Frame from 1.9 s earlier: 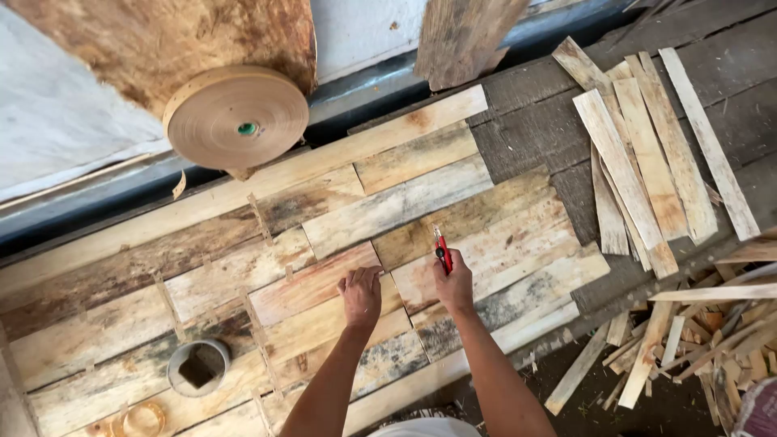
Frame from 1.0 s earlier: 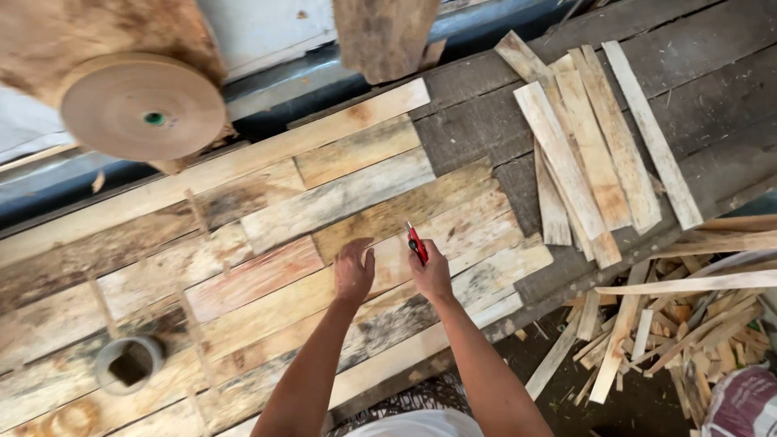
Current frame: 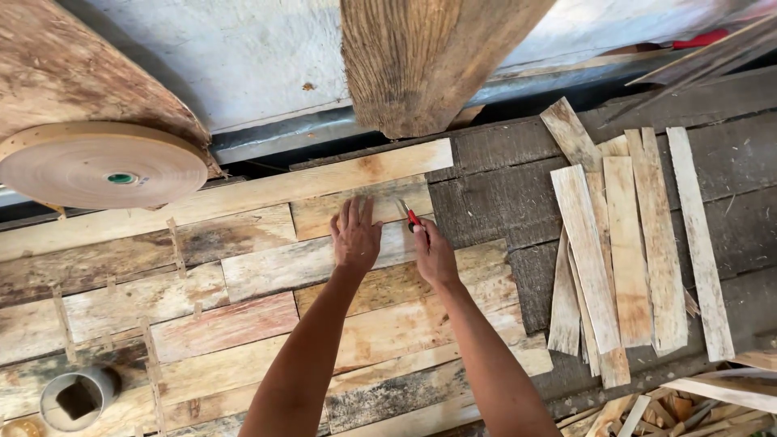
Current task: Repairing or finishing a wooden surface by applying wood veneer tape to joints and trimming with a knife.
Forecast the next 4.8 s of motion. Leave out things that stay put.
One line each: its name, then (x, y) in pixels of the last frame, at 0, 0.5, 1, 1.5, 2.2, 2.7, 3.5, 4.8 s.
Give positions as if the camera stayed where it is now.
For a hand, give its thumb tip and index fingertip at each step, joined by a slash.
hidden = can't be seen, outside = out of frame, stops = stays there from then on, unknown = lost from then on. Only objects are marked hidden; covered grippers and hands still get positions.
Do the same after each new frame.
red utility knife: (412, 218) (397, 200) (389, 201) (378, 189) (373, 186) (369, 189) (375, 188) (400, 183)
right hand: (416, 227)/(416, 222) (402, 208)/(402, 199) (399, 208)/(393, 194) (389, 192)/(379, 183) (385, 186)/(377, 180) (381, 189)/(373, 184) (391, 186)/(380, 184) (414, 182)/(405, 179)

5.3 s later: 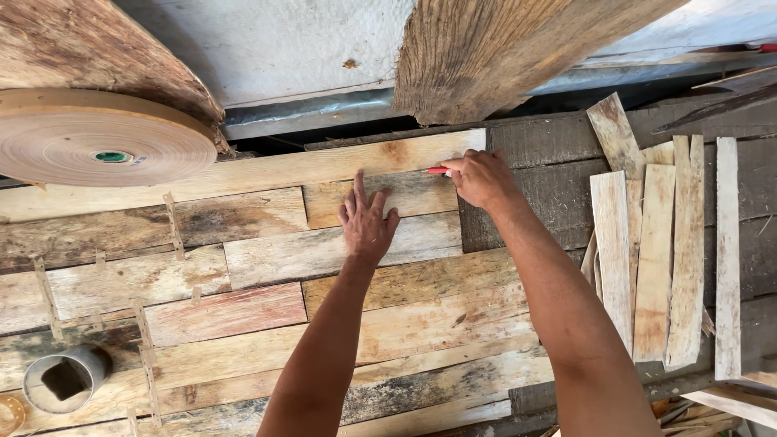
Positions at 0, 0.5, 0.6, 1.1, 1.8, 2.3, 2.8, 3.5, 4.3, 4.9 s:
red utility knife: (438, 170) (466, 168) (469, 168) (415, 175) (394, 177) (394, 178) (394, 177) (395, 178) (409, 176) (432, 172)
right hand: (455, 172)/(445, 166) (482, 173)/(471, 167) (485, 172)/(476, 166) (431, 177)/(421, 171) (411, 179)/(401, 172) (410, 179)/(399, 173) (410, 177)/(400, 173) (410, 179)/(400, 174) (425, 179)/(416, 172) (447, 175)/(438, 170)

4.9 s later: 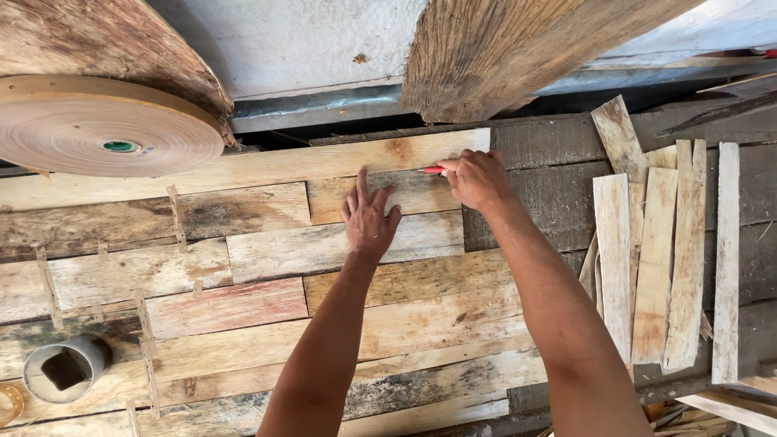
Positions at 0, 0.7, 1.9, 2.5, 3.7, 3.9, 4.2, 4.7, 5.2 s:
red utility knife: (433, 170) (468, 166) (460, 196) (460, 204) (430, 286) (427, 293) (422, 300) (453, 314) (453, 314)
left hand: (397, 209)/(392, 187) (398, 210)/(392, 187) (393, 207)/(391, 186) (383, 208)/(385, 185) (371, 336)/(361, 339) (362, 348)/(352, 350) (327, 355)/(322, 357) (205, 385)/(205, 383) (18, 413)/(3, 401)
right hand: (449, 173)/(440, 168) (486, 171)/(474, 165) (470, 201)/(468, 199) (469, 212)/(466, 209) (437, 303)/(437, 293) (435, 311)/(439, 303) (418, 321)/(426, 322) (288, 368)/(296, 366) (144, 410)/(151, 391)

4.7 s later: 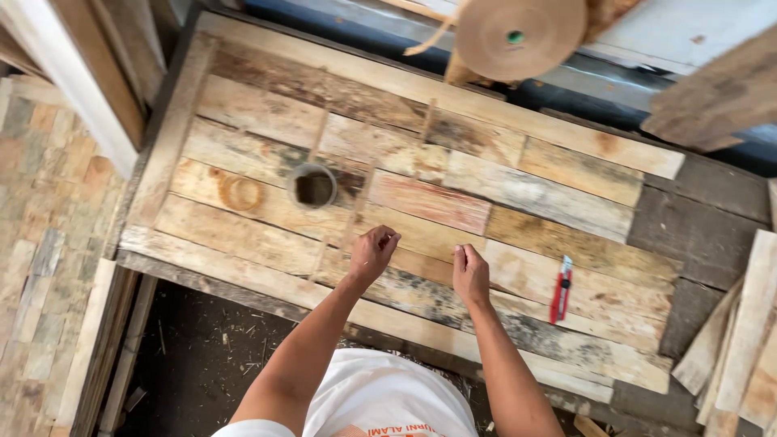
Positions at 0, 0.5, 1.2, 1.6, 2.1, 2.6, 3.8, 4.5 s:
small round cup with sponge: (312, 186) (312, 186) (312, 186) (312, 186) (285, 196) (328, 214) (326, 207) (326, 207)
small loose coil of veneer tape: (242, 194) (242, 194) (264, 201) (294, 207) (292, 213) (331, 232) (341, 227) (340, 218)
left hand: (399, 236)/(393, 237) (248, 218)/(239, 207) (266, 210)/(263, 200) (281, 224)/(283, 215) (270, 212)/(274, 212) (315, 232)/(315, 234) (326, 231)/(330, 228) (324, 223)/(327, 229)
right hand: (457, 246)/(456, 252) (341, 244)/(345, 235) (289, 219)/(287, 218) (314, 203)/(309, 203) (306, 200)/(301, 204) (351, 218)/(345, 219) (376, 212)/(372, 211) (356, 209)/(354, 208)

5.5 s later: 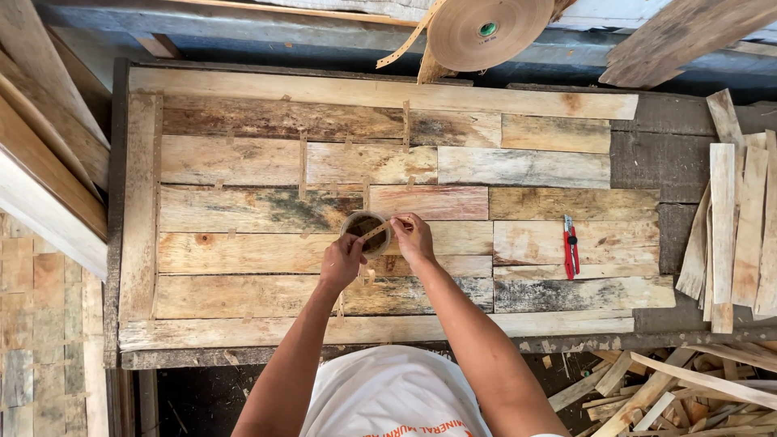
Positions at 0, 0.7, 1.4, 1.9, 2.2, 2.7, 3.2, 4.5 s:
small loose coil of veneer tape: (371, 234) (371, 232) (361, 237) (358, 233) (310, 223) (308, 219) (313, 226) (313, 226)
left hand: (361, 239)/(361, 246) (363, 235)/(363, 243) (365, 239)/(363, 236) (357, 233)/(359, 233) (320, 218)/(317, 198) (316, 210)/(305, 195) (377, 231)/(369, 213) (368, 235)/(361, 232)
right hand: (393, 222)/(392, 220) (383, 227)/(396, 215) (370, 237)/(370, 232) (365, 229)/(366, 234) (371, 222)/(370, 214) (372, 224)/(371, 220) (375, 217)/(378, 215) (375, 231)/(385, 219)

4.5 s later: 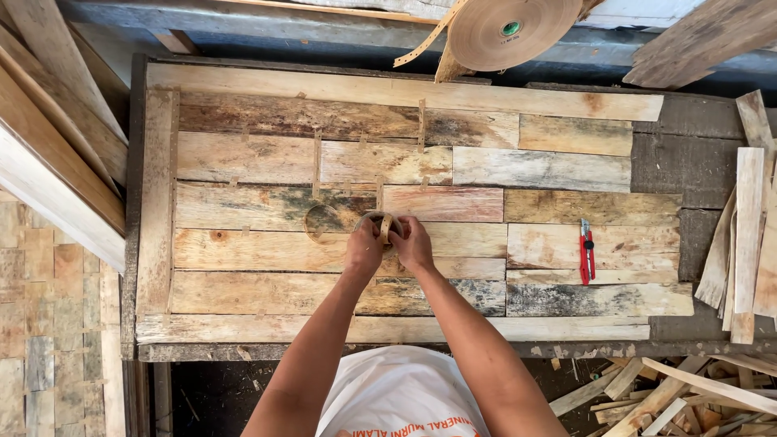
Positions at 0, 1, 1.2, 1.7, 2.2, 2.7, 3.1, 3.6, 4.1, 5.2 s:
strip of perforated veneer tape: (386, 228) (386, 241) (381, 250) (382, 263) (385, 268) (395, 275) (402, 275) (455, 250) (474, 215) (474, 212)
left hand: (380, 237)/(373, 233) (380, 259)/(369, 250) (375, 276)/(367, 266) (370, 307)/(371, 297) (376, 310)/(374, 304) (384, 318)/(384, 309) (392, 314)/(389, 307) (441, 286)/(440, 287) (468, 250)/(466, 252) (464, 248)/(464, 249)
right hand: (387, 233)/(397, 221) (386, 227)/(399, 229) (385, 227)/(399, 230) (389, 223)/(398, 228) (391, 230)/(404, 230) (401, 242)/(406, 232) (414, 240)/(416, 238) (470, 210)/(475, 207) (484, 181)/(487, 180) (484, 177)/(485, 179)

